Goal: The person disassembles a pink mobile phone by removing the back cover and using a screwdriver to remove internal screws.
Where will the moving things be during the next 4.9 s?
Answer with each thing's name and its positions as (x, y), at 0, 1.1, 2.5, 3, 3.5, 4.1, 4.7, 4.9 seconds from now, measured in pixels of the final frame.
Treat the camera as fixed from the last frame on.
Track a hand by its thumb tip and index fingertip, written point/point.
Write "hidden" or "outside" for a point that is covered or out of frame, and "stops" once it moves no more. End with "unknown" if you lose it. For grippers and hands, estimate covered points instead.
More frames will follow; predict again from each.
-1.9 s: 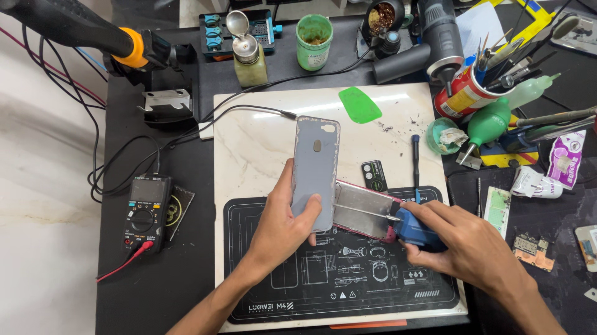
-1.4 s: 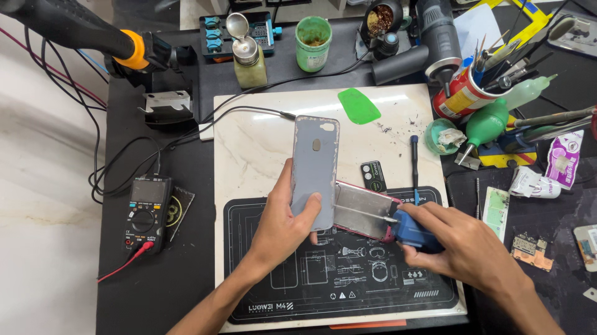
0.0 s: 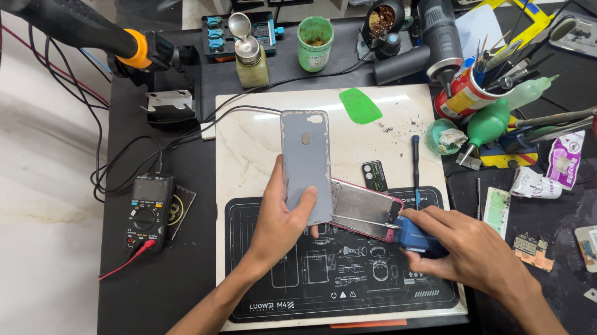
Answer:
gray phone back cover: (306, 167) (302, 167) (292, 158) stops
blue electric rotary tool with metal rod: (420, 237) (419, 237) (416, 227) (419, 224) (421, 224) (423, 222) (419, 224) (415, 224)
left hand: (314, 188)/(311, 155) (313, 187)/(307, 155) (314, 183)/(287, 146) stops
right hand: (405, 257)/(403, 211) (401, 256)/(402, 210) (403, 244)/(406, 205) (407, 241)/(413, 200) (407, 243)/(414, 200) (409, 239)/(417, 198) (406, 240)/(413, 200) (404, 240)/(409, 201)

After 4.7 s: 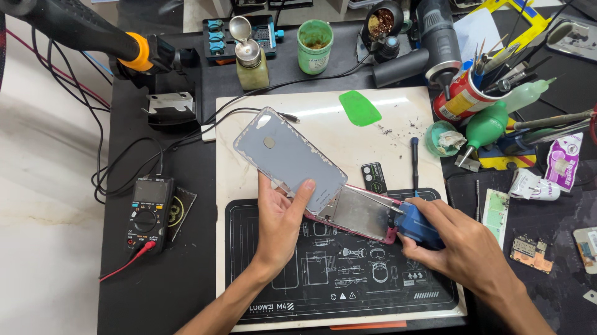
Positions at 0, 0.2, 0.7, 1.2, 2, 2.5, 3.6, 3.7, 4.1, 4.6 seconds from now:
gray phone back cover: (290, 161) (292, 161) (291, 160) (288, 162) (287, 161) (284, 160) (358, 188) (375, 207) (398, 210) (411, 215)
blue electric rotary tool with metal rod: (419, 226) (415, 226) (415, 226) (404, 234) (407, 232) (393, 242) (474, 217) (493, 216) (500, 218) (505, 224)
left hand: (311, 184)/(285, 149) (312, 185)/(286, 150) (312, 184)/(283, 148) (311, 183)/(282, 148) (310, 182)/(280, 146) (308, 181)/(282, 149) (346, 211)/(334, 168) (351, 219)/(346, 172) (359, 203)/(359, 171) (430, 195)/(417, 189)
right hand: (406, 242)/(413, 202) (404, 242)/(409, 203) (404, 242)/(412, 202) (392, 248)/(395, 203) (395, 248)/(398, 202) (382, 257)/(385, 216) (449, 233)/(459, 194) (469, 232)/(474, 189) (479, 235)/(479, 192) (485, 244)/(476, 200)

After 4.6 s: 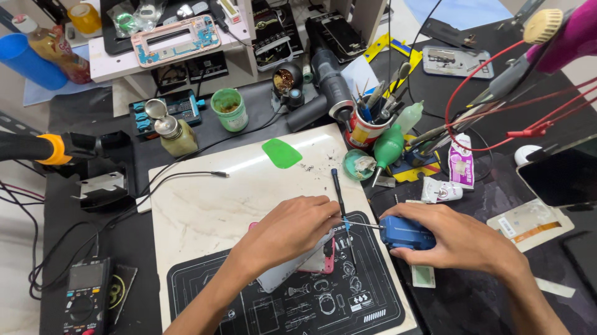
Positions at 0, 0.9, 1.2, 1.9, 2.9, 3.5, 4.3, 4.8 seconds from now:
gray phone back cover: (291, 261) (291, 261) (291, 261) (291, 261) (280, 246) (270, 259) (242, 258) (237, 258)
blue electric rotary tool with metal rod: (407, 234) (406, 239) (406, 237) (435, 211) (429, 212) (422, 220) (391, 231) (382, 223)
left hand: (338, 223)/(329, 220) (321, 237)/(313, 232) (308, 232)/(301, 226) (318, 179)/(307, 177) (278, 280)/(241, 240) (270, 277)/(252, 248) (268, 203)/(291, 190) (275, 235)/(297, 219)
right hand: (394, 256)/(383, 217) (400, 263)/(380, 230) (408, 258)/(388, 231) (419, 229)/(412, 199) (414, 233)/(411, 206) (408, 241)/(405, 214) (382, 254)/(371, 221) (358, 241)/(366, 219)

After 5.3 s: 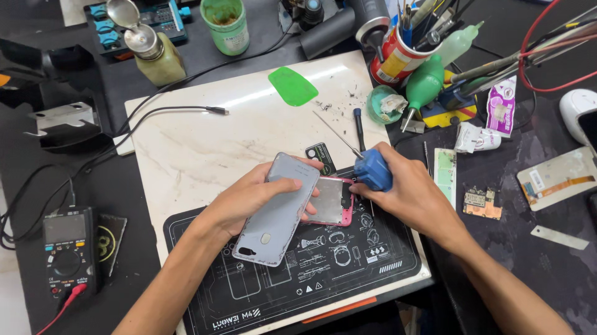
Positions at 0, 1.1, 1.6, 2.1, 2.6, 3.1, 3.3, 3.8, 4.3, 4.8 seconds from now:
gray phone back cover: (277, 209) (274, 209) (274, 208) (274, 208) (274, 208) (277, 208) (280, 210) (315, 191) (308, 145) (260, 142)
blue electric rotary tool with metal rod: (375, 171) (378, 121) (373, 126) (372, 127) (378, 136) (389, 129) (392, 135) (392, 153) (384, 184) (401, 197)
left hand: (297, 185)/(317, 167) (294, 182)/(315, 166) (297, 182)/(316, 166) (298, 182)/(315, 166) (298, 182)/(315, 167) (299, 183)/(319, 166) (296, 191)/(318, 166) (321, 204)/(329, 170) (318, 152)/(319, 118) (280, 161)/(254, 105)
right hand: (351, 190)/(371, 168) (352, 137)/(357, 119) (352, 140)/(359, 125) (354, 141)/(364, 125) (357, 144)/(353, 127) (361, 140)/(368, 123) (362, 147)/(372, 130) (363, 160)/(370, 139) (356, 197)/(362, 173) (389, 217)/(385, 178)

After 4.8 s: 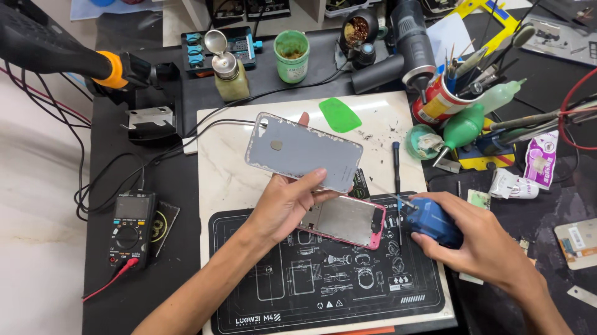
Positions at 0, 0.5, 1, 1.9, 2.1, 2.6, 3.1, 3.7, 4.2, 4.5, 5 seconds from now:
gray phone back cover: (304, 154) (303, 154) (304, 155) (306, 157) (309, 158) (310, 159) (313, 160) stops
blue electric rotary tool with metal rod: (431, 221) (427, 218) (421, 221) (421, 222) (426, 219) (424, 222) (421, 222) (426, 219) (418, 224) (429, 226) (420, 226)
left hand: (321, 172)/(303, 122) (324, 173)/(325, 137) (322, 174)/(318, 133) (325, 175)/(320, 131) (326, 176)/(322, 136) (327, 176)/(323, 135) (329, 179)/(326, 139) (335, 181)/(330, 138) (335, 182)/(330, 140) (332, 179)/(325, 135) (334, 179)/(324, 134)
right hand: (417, 239)/(417, 201) (413, 235)/(415, 195) (407, 241)/(409, 195) (408, 239)/(412, 198) (409, 238)/(415, 193) (407, 241)/(412, 196) (403, 240)/(407, 196) (413, 236)/(418, 195) (400, 243)/(407, 198) (411, 242)/(415, 198) (405, 245)/(410, 201)

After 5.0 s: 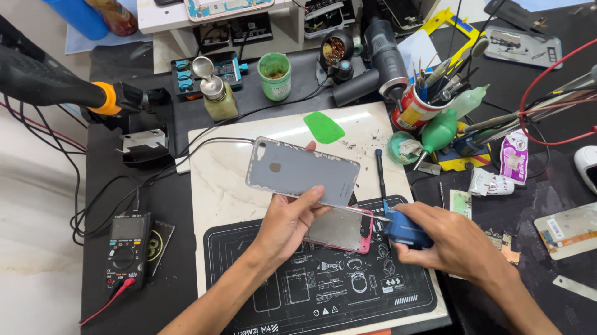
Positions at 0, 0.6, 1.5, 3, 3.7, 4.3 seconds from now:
gray phone back cover: (303, 172) (308, 178) (314, 167) (320, 172) (324, 176) (325, 177)
blue electric rotary tool with metal rod: (407, 230) (426, 219) (415, 219) (410, 222) stops
left hand: (321, 188)/(310, 146) (308, 180)/(320, 169) (311, 182)/(325, 183) (317, 185)/(333, 186) (320, 188)/(334, 187) (322, 190)/(336, 189)
right hand: (394, 249)/(396, 206) (411, 236)/(411, 194) (404, 237)/(406, 197) (398, 241)/(399, 199) (396, 244)/(395, 202) (395, 245)/(394, 202)

